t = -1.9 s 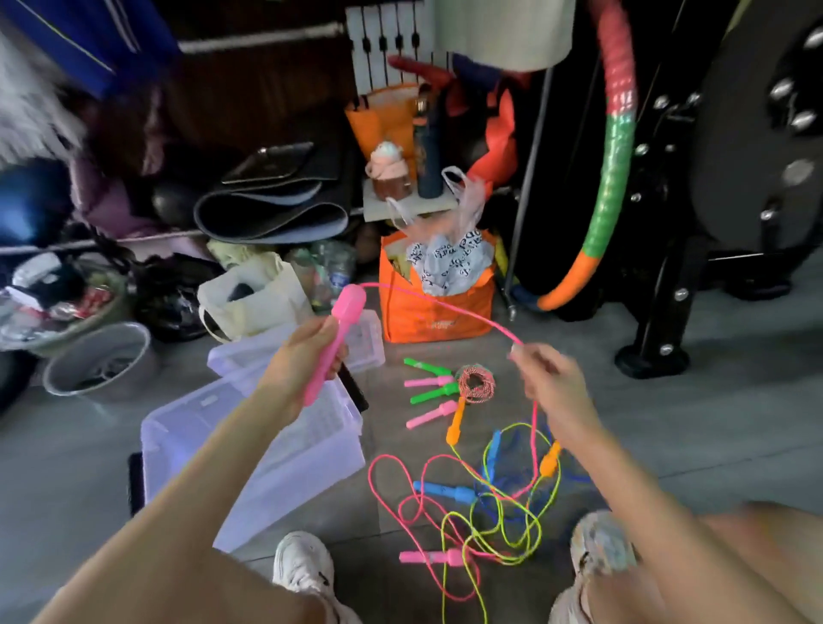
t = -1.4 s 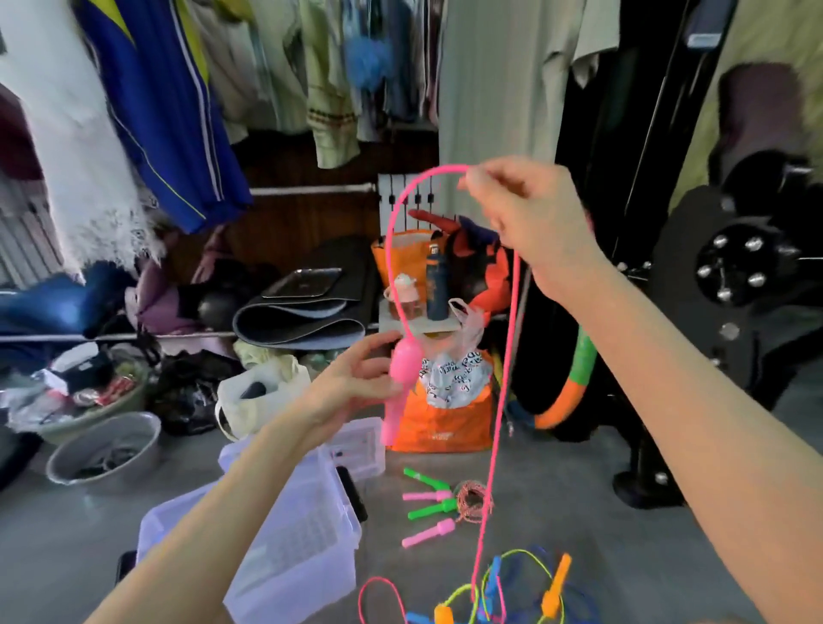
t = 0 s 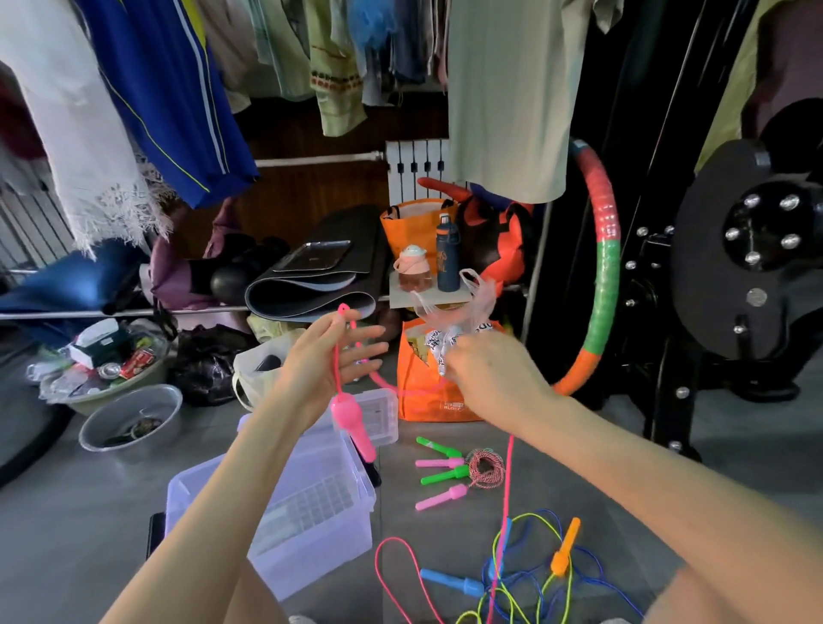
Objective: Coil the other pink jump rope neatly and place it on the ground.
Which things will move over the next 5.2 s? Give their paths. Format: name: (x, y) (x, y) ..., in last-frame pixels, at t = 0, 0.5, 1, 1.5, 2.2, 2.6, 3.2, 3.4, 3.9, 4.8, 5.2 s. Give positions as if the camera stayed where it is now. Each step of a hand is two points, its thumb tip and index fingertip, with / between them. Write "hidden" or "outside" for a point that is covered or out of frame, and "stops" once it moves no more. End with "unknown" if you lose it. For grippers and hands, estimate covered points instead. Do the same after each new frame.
bright pink jump rope with pink handles: (386, 399) (408, 424) (418, 409) (364, 393) (380, 429) (414, 436) (385, 395) (381, 395) (359, 412) (409, 444) (424, 436)
left hand: (345, 313)/(367, 317) (413, 362)/(433, 374) (402, 360)/(438, 363) (350, 357)/(372, 345) (387, 369)/(402, 370) (420, 394)/(446, 403) (370, 357)/(395, 344) (364, 357)/(371, 357) (356, 360)/(364, 364) (416, 405)/(423, 418) (415, 392)/(429, 401)
right hand: (473, 388)/(467, 385) (419, 375)/(409, 376) (498, 375)/(496, 377) (510, 370)/(507, 378) (402, 431)/(401, 436) (469, 380)/(436, 366) (521, 430)/(522, 435) (526, 279)/(521, 283) (489, 428)/(485, 417) (417, 397)/(408, 395) (491, 354)/(473, 355)

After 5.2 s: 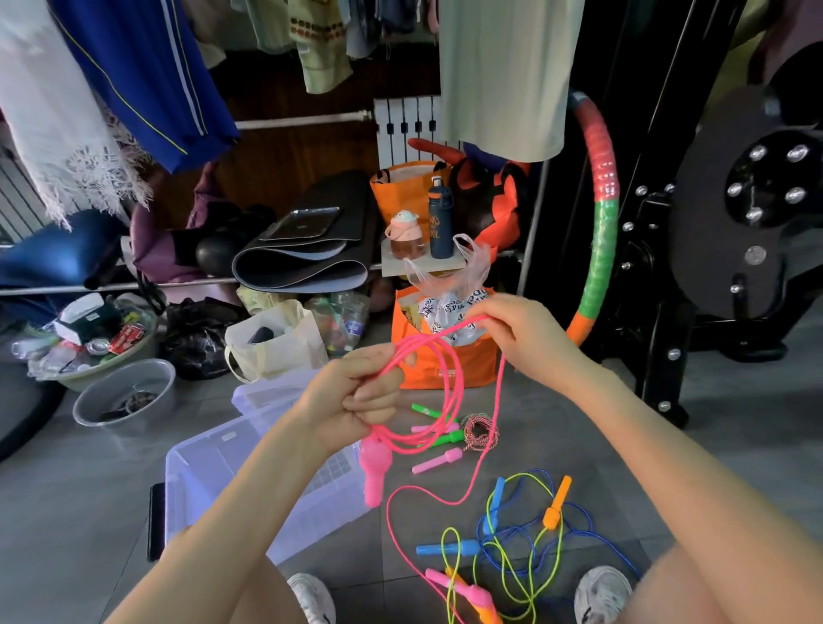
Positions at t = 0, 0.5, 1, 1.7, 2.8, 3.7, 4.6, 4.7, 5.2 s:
bright pink jump rope with pink handles: (418, 401) (355, 364) (342, 374) (379, 410) (325, 366) (384, 429) (347, 368) (335, 366) (327, 383)
left hand: (407, 356)/(422, 365) (325, 320)/(360, 311) (335, 333)/(343, 336) (395, 364)/(409, 383) (309, 315)/(314, 310) (410, 399)/(420, 402) (328, 334)/(353, 328) (316, 332)/(344, 327) (330, 334)/(323, 328)
right hand: (485, 318)/(467, 319) (495, 424)/(493, 431) (465, 315)/(469, 319) (403, 396)/(401, 405) (516, 399)/(513, 400) (401, 374)/(398, 383) (499, 458)/(504, 474) (501, 446)/(506, 472) (462, 259)/(462, 267)

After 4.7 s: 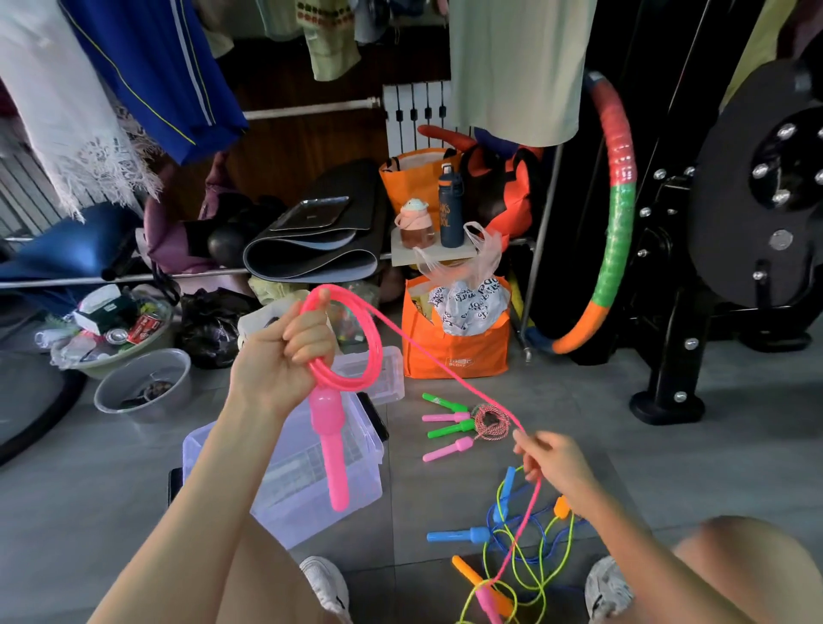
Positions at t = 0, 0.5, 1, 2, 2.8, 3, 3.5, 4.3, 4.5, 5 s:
bright pink jump rope with pink handles: (345, 354) (337, 370) (336, 380) (422, 401) (439, 398) (398, 378) (334, 367) (415, 403) (422, 410) (387, 375)
left hand: (326, 320)/(354, 315) (339, 321)/(332, 316) (341, 325)/(358, 336) (428, 355)/(437, 361) (432, 359)/(455, 354) (383, 347)/(407, 340) (337, 311)/(337, 321) (416, 368)/(422, 376) (430, 367)/(434, 374) (367, 322)/(400, 334)
right hand: (512, 435)/(517, 460) (473, 244)/(473, 251) (407, 400)/(410, 409) (426, 292)/(455, 340) (466, 322)/(481, 350) (495, 380)/(494, 380) (473, 446)/(486, 437) (425, 335)/(430, 336) (460, 325)/(450, 328) (500, 393)/(500, 401)

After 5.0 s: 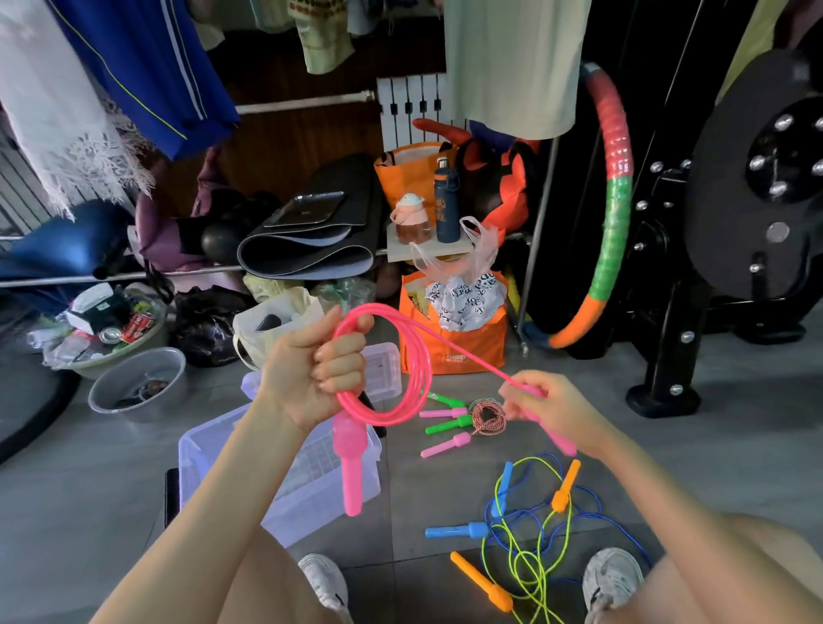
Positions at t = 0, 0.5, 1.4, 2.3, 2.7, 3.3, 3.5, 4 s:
bright pink jump rope with pink handles: (383, 373) (360, 356) (418, 398) (400, 368) (364, 366) (420, 370) (423, 383) (437, 380)
left hand: (362, 320)/(395, 332) (342, 291)/(337, 317) (403, 335)/(389, 366) (393, 316)/(375, 340) (334, 326)/(320, 347) (396, 309)/(376, 340) (412, 328)/(378, 353) (420, 322)/(387, 350)
right hand: (497, 390)/(497, 398) (507, 384)/(497, 359) (455, 336)/(448, 330) (446, 404)/(441, 397) (577, 375)/(563, 366) (502, 362)/(491, 341) (505, 321)/(505, 310) (505, 392)/(465, 356)

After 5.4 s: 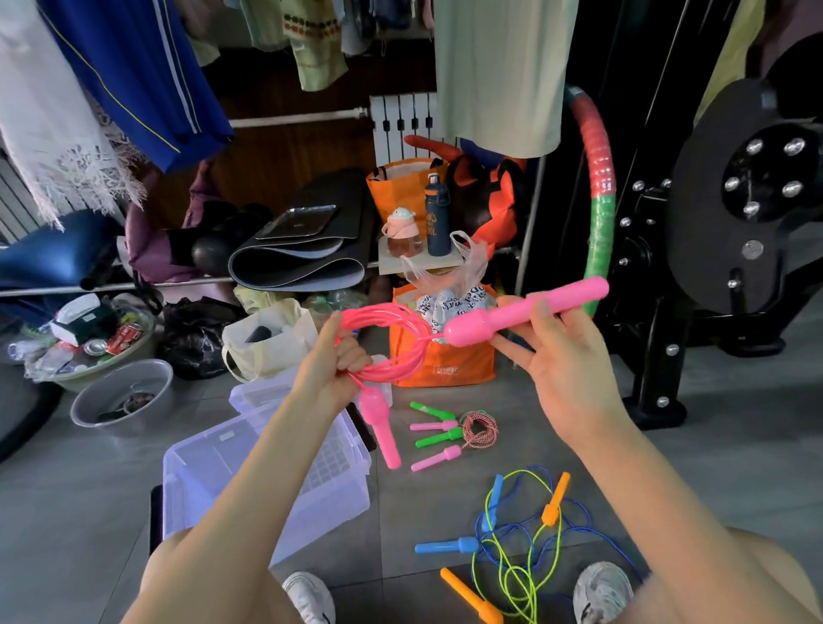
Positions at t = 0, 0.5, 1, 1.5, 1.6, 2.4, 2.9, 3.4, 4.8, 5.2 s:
bright pink jump rope with pink handles: (390, 347) (407, 366) (456, 381) (476, 380) (480, 374) (457, 393) (444, 391) (461, 378) (467, 380) (468, 391)
left hand: (343, 312)/(341, 340) (396, 300)/(373, 332) (422, 325)/(441, 364) (431, 421)/(432, 414) (433, 435)/(438, 428) (405, 349)/(374, 329) (427, 369)/(419, 378) (423, 364)/(451, 374) (345, 304)/(386, 317) (411, 337)/(440, 342)
right hand: (535, 301)/(518, 302) (487, 376)/(482, 406) (461, 330)/(483, 353) (477, 325)/(470, 347) (481, 315)/(475, 340) (464, 335)/(456, 365) (452, 324)/(442, 354) (469, 303)/(452, 336) (492, 325)/(473, 351) (488, 340)/(474, 364)

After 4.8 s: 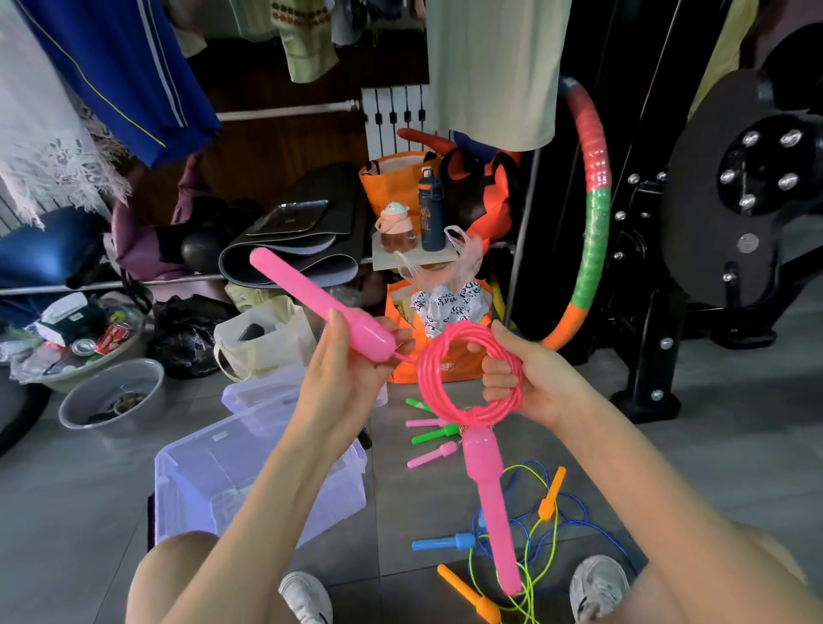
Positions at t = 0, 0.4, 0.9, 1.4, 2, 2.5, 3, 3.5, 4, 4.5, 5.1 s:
bright pink jump rope with pink handles: (463, 380) (464, 391) (449, 380) (437, 374) (434, 376) (457, 362) (439, 386) (469, 380) (463, 373) (472, 386) (488, 391)
left hand: (336, 304)/(379, 316) (406, 337)/(435, 341) (412, 379)/(425, 357) (404, 366)/(397, 369) (412, 376)/(394, 365) (396, 356)/(405, 354) (437, 387)/(436, 371) (432, 384)/(432, 407) (426, 376)/(450, 384) (465, 459)/(467, 422) (477, 443)/(467, 420)
right hand: (488, 322)/(468, 350) (484, 338)/(470, 363) (468, 336)/(462, 345) (473, 353)/(449, 332) (440, 376)/(443, 345) (477, 347)/(474, 312) (454, 358)/(440, 328) (495, 355)/(481, 327) (487, 341)/(484, 315) (495, 348)/(496, 344) (513, 370)/(517, 365)

